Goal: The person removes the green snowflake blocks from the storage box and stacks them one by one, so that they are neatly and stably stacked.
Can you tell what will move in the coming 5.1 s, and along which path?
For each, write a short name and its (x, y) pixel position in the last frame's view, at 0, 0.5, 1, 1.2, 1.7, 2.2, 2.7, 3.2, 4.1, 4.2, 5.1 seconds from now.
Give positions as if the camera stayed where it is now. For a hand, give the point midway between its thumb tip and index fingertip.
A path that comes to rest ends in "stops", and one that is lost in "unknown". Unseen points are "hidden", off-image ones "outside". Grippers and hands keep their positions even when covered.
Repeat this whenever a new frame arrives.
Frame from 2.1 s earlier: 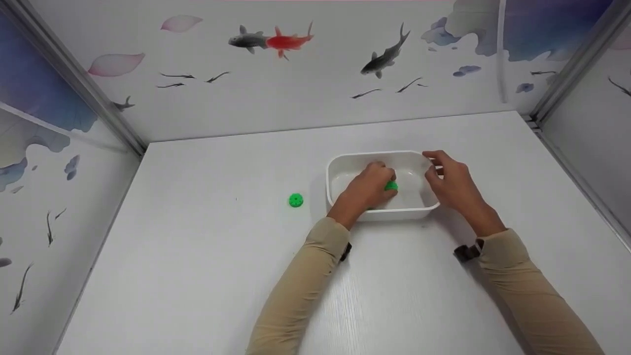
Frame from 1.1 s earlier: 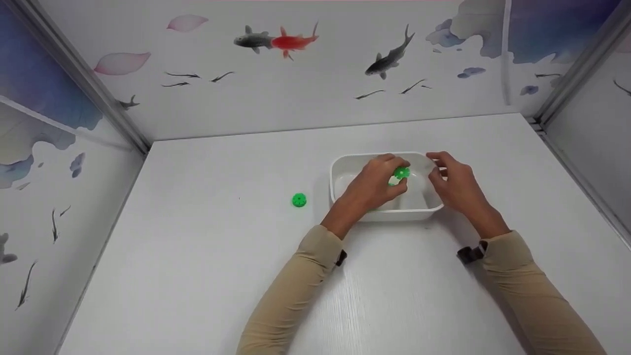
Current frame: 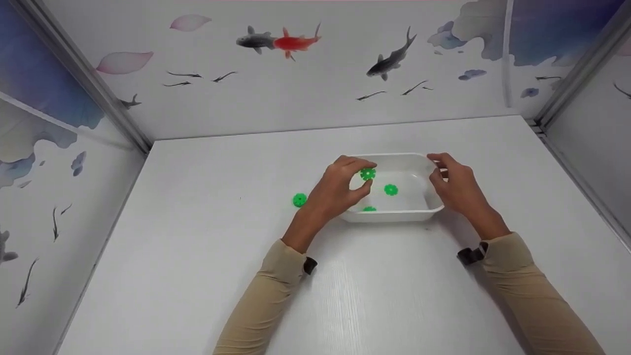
green snowflake block: (368, 174) (348, 178) (328, 180) (317, 178) (300, 188) (298, 196) stops
left hand: (377, 175) (357, 180) (338, 182) (327, 180) (311, 190) (309, 197) (309, 199) (309, 200) (310, 201) stops

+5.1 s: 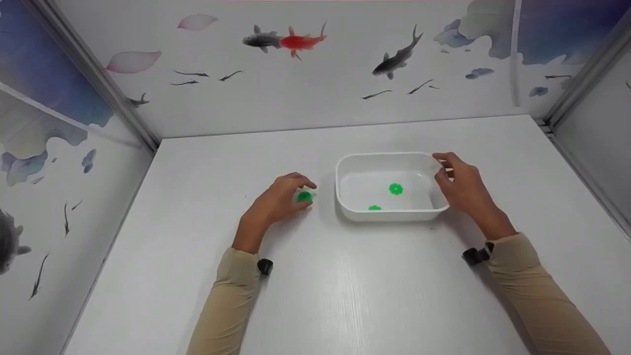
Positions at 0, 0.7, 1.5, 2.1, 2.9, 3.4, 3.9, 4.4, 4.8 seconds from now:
left hand: (318, 197) (346, 188) (398, 191) (408, 187) (404, 190) stops

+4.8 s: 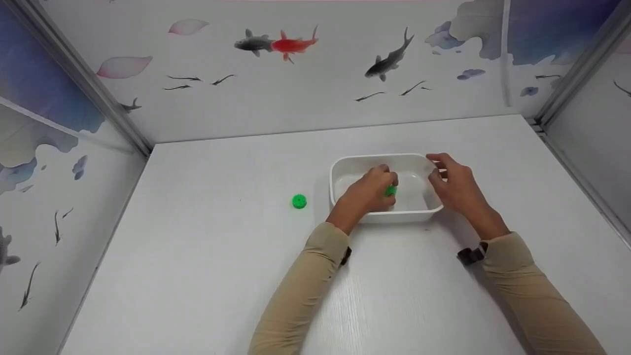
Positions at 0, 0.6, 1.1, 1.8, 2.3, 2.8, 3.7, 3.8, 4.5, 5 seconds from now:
green snowflake block: (390, 190) (389, 187) (386, 184) (376, 188) (365, 190) (357, 191) (328, 188) (326, 188) (298, 184) (295, 193)
left hand: (398, 192) (399, 189) (395, 187) (386, 191) (374, 193) (366, 194) (337, 192) (334, 191) (309, 187) (307, 196)

